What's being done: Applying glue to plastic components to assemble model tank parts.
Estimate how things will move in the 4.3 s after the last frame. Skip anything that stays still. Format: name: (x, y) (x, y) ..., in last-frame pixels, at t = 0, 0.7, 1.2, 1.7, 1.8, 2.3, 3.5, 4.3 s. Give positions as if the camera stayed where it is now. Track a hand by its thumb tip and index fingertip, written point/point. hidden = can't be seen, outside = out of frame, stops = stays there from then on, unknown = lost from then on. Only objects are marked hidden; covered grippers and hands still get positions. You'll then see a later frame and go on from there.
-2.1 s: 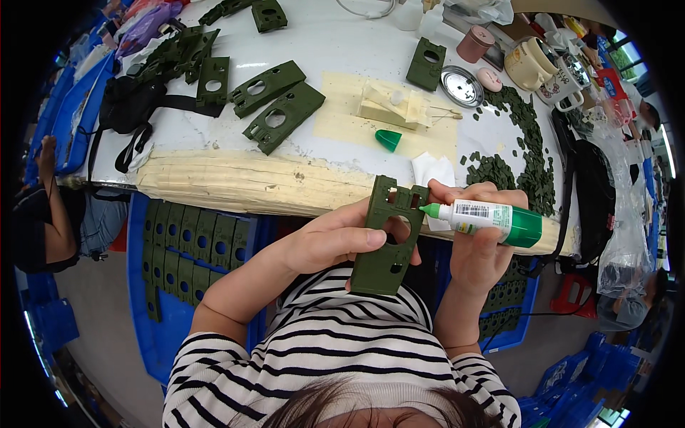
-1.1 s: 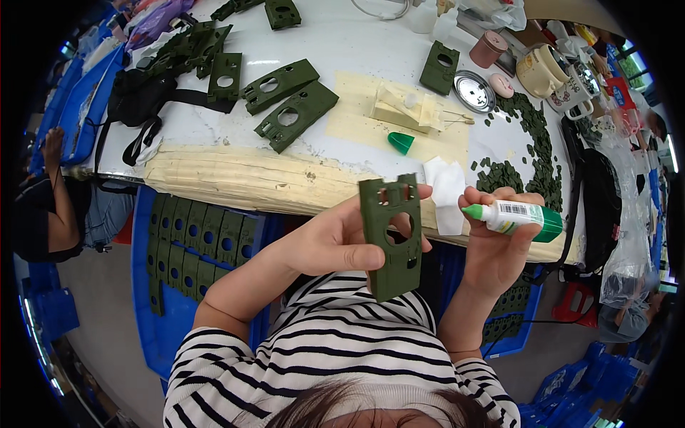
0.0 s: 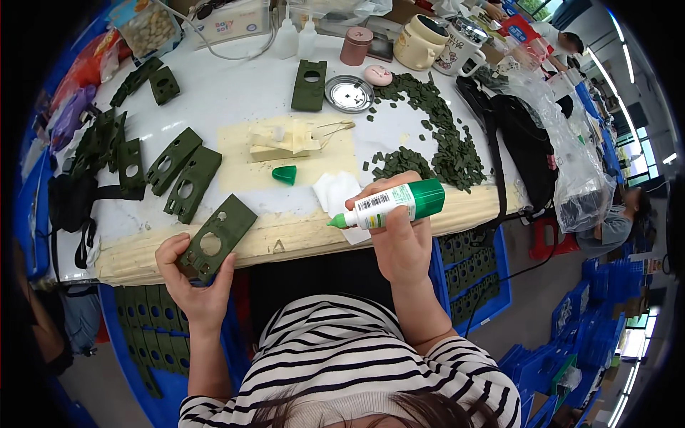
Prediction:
white and green glue bottle: (391, 204) (394, 207) (382, 214) (384, 217) (387, 215) (381, 225) (360, 229) (362, 228)
green model tank hull: (217, 239) (200, 200) (193, 201) stops
green model tank hull: (131, 166) (131, 166) (128, 165) (112, 151) (95, 162) (294, 262) (305, 273) (303, 274)
left hand: (222, 255)/(186, 240) (209, 229)/(168, 202) (137, 169)/(122, 173) (125, 157)/(106, 153) (105, 165)/(86, 155) (257, 246)/(301, 220) (279, 243)/(324, 231) (277, 243)/(322, 233)
right hand: (400, 211)/(379, 188) (408, 211)/(388, 189) (398, 216)/(379, 196) (398, 220)/(380, 199) (402, 217)/(384, 197) (391, 242)/(376, 201) (357, 238)/(351, 208) (367, 236)/(351, 210)

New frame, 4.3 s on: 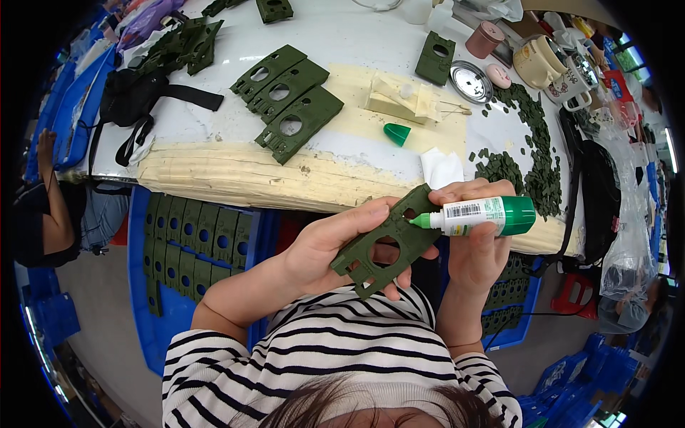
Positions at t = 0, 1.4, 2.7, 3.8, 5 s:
white and green glue bottle: (477, 216) (518, 175) (458, 61) (459, 61) (499, 62)
green model tank hull: (387, 241) (388, 134) (375, 32) hidden (377, 35)
left hand: (377, 199)/(419, 206) (345, 104)/(404, 101) (361, 24)/(393, 19) unknown
right hand: (486, 226)/(467, 194) (547, 187)/(511, 151) (457, 58)/(448, 49) (464, 57)/(449, 52) (522, 58)/(483, 48)

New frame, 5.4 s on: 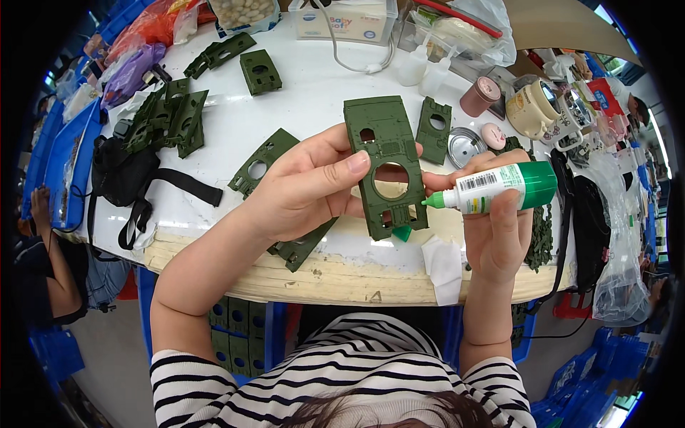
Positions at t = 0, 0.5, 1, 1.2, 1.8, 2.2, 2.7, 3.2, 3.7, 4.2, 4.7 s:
white and green glue bottle: (493, 188) (489, 189) (488, 189) (492, 188) (488, 193) (489, 193) (535, 216) (449, 248) (444, 253) stops
green model tank hull: (385, 165) (384, 163) (384, 164) (385, 165) (384, 163) (383, 162) (381, 161) (379, 169) (387, 192) (380, 205) (407, 164)
right hand: (514, 194)/(479, 171) (507, 195)/(477, 171) (501, 193)/(478, 169) (507, 190)/(480, 170) (502, 199)/(474, 171) (502, 197)/(473, 176) (562, 231)/(526, 188) (457, 255)/(454, 224) (516, 193)/(517, 190) (517, 169)/(518, 172) (473, 157)/(457, 165)

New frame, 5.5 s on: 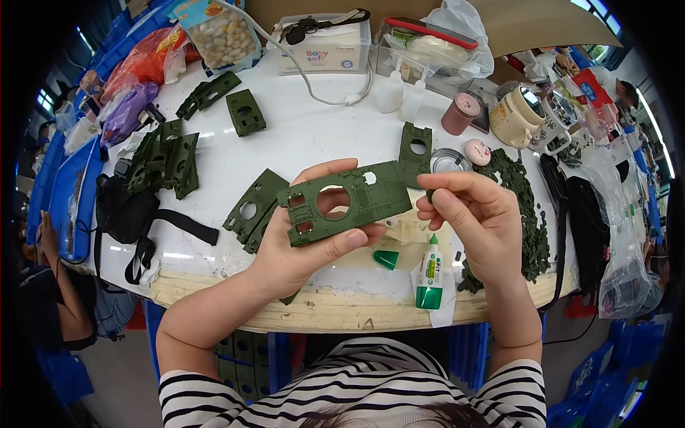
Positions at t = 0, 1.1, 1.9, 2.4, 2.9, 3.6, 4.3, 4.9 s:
green model tank hull: (345, 201) (361, 235) (363, 240) (364, 240) (365, 243) (360, 235) (357, 232) (365, 236)
small green plastic hatch: (430, 196) (410, 213) (402, 219) (401, 218) (398, 219) (393, 212) (387, 209) (389, 221)
left hand: (362, 231)/(352, 165) (376, 266)/(371, 196) (379, 274)/(379, 204) (378, 274)/(379, 206) (379, 274)/(381, 208) (376, 272)/(371, 189) (375, 263)/(371, 193) (376, 277)/(384, 201)
right hand: (440, 198)/(424, 181) (415, 223)/(418, 212) (411, 228)/(416, 223) (410, 227)/(416, 221) (409, 226)/(421, 223) (411, 223)/(413, 206) (413, 232)/(407, 213) (500, 227)/(503, 219)

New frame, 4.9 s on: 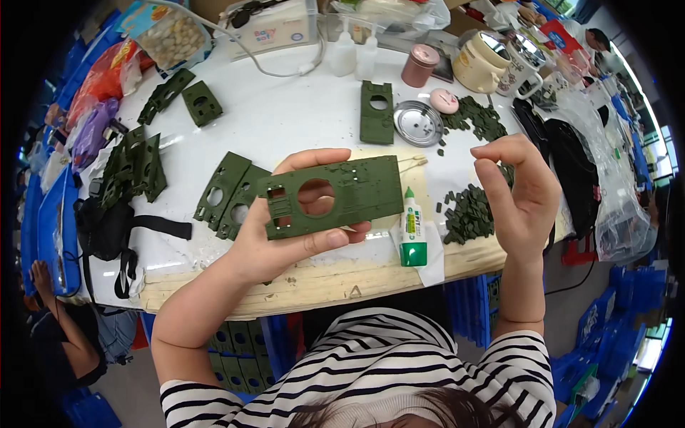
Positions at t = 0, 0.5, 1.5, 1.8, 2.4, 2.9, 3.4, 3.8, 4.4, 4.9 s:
green model tank hull: (330, 196) (350, 214) (357, 229) (358, 232) (357, 227) (348, 222) (346, 224) (345, 225) (345, 222) (355, 227)
small green plastic hatch: (352, 175) (381, 207) (383, 246) (383, 247) hidden hidden hidden hidden hidden hidden
small green plastic cover piece: hidden (448, 197) (398, 182) (394, 185) (343, 209) (331, 203) (328, 206) stops
left hand: (348, 238)/(345, 156) (349, 254)/(357, 170) (357, 261)/(381, 193) (357, 262)/(381, 196) (358, 260)/(375, 190) (361, 253)/(367, 196) (364, 254)/(368, 194) (364, 254)/(369, 195) (362, 249)/(367, 192) (360, 261)/(374, 195)
right hand: (477, 167)/(479, 158) (459, 199)/(464, 192) (409, 183)/(394, 170) (401, 185)/(398, 179) (362, 216)/(366, 204) (352, 205)/(357, 198) (347, 209)/(353, 202) (348, 208)/(354, 200) (350, 204)/(357, 197) (352, 208)/(363, 191)

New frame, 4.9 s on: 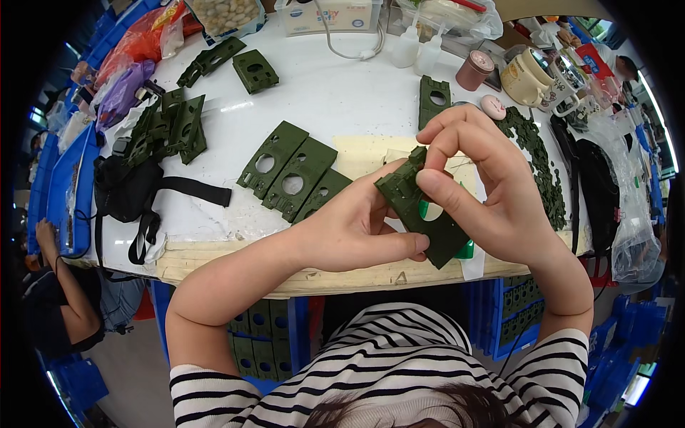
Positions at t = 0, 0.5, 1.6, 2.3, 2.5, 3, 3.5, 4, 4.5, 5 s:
green model tank hull: (422, 209) (418, 267) (391, 171) (392, 173) (395, 175) stops
small green plastic hatch: hidden (418, 300) (363, 179) (366, 181) (365, 183) (368, 182) (373, 181) stops
small green plastic cover piece: (398, 187) (418, 232) (439, 160) (443, 164) (446, 169) (448, 169) (450, 174) stops
small green plastic insert: hidden hidden hidden hidden hidden (472, 192) (454, 202) (448, 206) stops
left hand: (426, 241)/(441, 181) (388, 291)/(435, 270) (421, 209)/(411, 138) (422, 212)/(417, 143) (425, 216)/(422, 145) (425, 219)/(428, 144) (424, 220)/(431, 150) (426, 223)/(433, 153) (423, 223)/(433, 155) (424, 220)/(434, 159)
right hand: (431, 187)/(441, 173) (455, 275)/(412, 196) (543, 189)/(548, 189) (547, 187)/(549, 186) (552, 185)/(552, 182) (483, 198)/(483, 192) (470, 205)/(472, 196) (466, 208)/(471, 201) (465, 207)/(471, 200) (465, 206)/(473, 195)

